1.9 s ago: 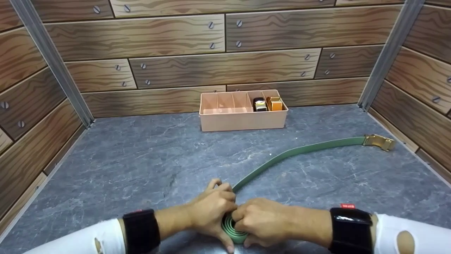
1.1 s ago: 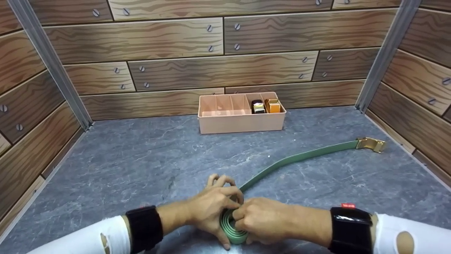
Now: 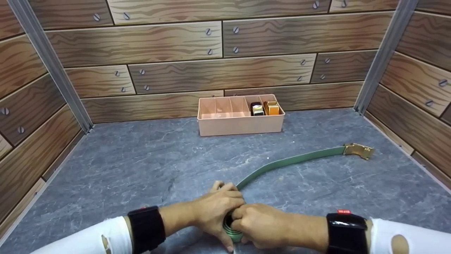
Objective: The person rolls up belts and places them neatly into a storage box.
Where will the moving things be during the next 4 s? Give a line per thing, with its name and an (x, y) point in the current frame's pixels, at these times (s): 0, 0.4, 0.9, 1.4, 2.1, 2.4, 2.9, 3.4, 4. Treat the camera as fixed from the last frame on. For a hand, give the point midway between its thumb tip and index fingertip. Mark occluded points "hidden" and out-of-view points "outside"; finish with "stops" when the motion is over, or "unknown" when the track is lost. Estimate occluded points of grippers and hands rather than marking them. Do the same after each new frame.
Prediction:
green belt with gold buckle: (232, 231) (234, 232) (237, 238) (233, 236) (233, 239) stops
left hand: (245, 232) (244, 233) (239, 235) (238, 236) (238, 238) (236, 237) stops
right hand: (245, 236) (246, 237) (248, 241) (250, 245) (251, 246) (252, 246) (253, 249) stops

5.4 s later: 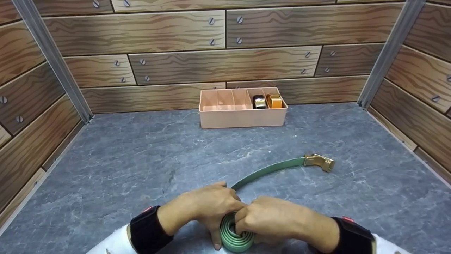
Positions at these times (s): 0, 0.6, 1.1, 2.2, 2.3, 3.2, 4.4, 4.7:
left hand: (238, 233) (239, 233) (240, 233) (244, 229) (244, 228) (245, 225) (241, 228) (242, 228)

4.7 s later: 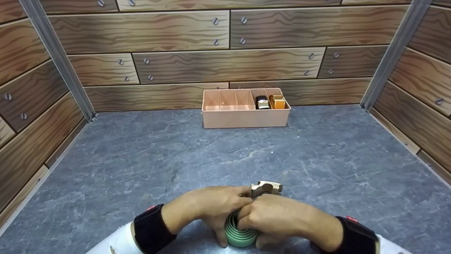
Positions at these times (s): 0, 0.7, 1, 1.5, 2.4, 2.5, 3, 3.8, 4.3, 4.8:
green belt with gold buckle: (239, 231) (241, 231) (244, 227) (244, 232) (245, 234) (245, 234) (245, 237) (220, 183) (221, 182) (215, 168)
left hand: (244, 228) (244, 228) (246, 228) (246, 228) (243, 225) (242, 224) (242, 225) (218, 183) (217, 179) (212, 166)
right hand: (260, 236) (263, 230) (258, 194) (246, 214) (252, 216) (251, 215) (257, 214) (287, 202) (286, 209) (279, 228)

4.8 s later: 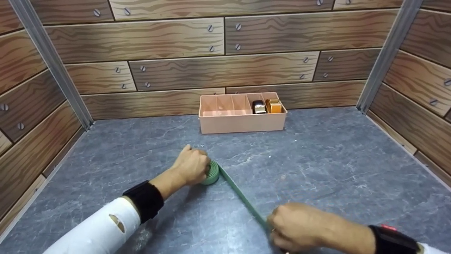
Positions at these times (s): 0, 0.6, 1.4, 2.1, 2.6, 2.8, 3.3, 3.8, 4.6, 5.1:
green belt with gold buckle: (213, 174) (217, 178) (226, 193) (226, 195) (229, 196) (229, 196) (226, 199) (224, 202) (227, 204) (223, 208)
left hand: (210, 172) (214, 176) (227, 191) (231, 193) (238, 189) (242, 192) (230, 189) (226, 191) (245, 200) (235, 197)
right hand: (278, 234) (223, 251) (217, 246) (219, 249) (220, 249) (220, 251) (224, 250) (234, 239) (232, 240) (236, 237)

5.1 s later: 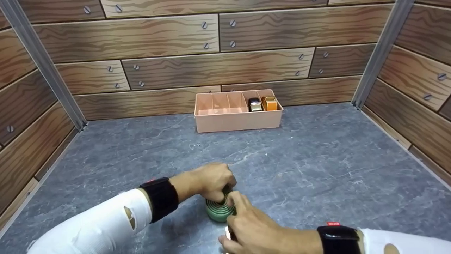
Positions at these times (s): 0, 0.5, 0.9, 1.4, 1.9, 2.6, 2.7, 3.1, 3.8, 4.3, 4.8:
green belt with gold buckle: (220, 207) (224, 206) (226, 203) (225, 179) (223, 150) (220, 145) (219, 145) (220, 146) (228, 130) (232, 117) (238, 120)
left hand: (232, 196) (221, 197) (224, 200) (223, 181) (224, 156) (217, 149) (216, 149) (218, 149) (227, 135) (244, 125) (244, 124)
right hand: (234, 236) (237, 224) (244, 215) (242, 183) (241, 158) (231, 151) (231, 152) (228, 149) (236, 134) (240, 120) (243, 120)

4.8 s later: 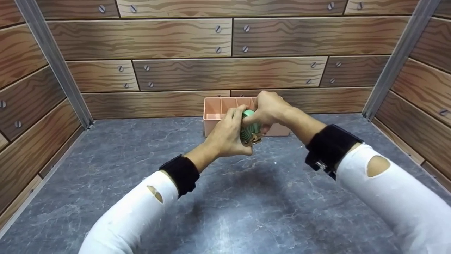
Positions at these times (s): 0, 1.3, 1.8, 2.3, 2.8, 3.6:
green belt with gold buckle: (249, 127) (241, 97) (245, 99) (252, 99) (248, 103) hidden
left hand: (255, 132) (247, 98) (250, 100) (256, 99) (254, 107) unknown
right hand: (254, 128) (246, 96) (252, 94) (261, 96) (255, 105) unknown

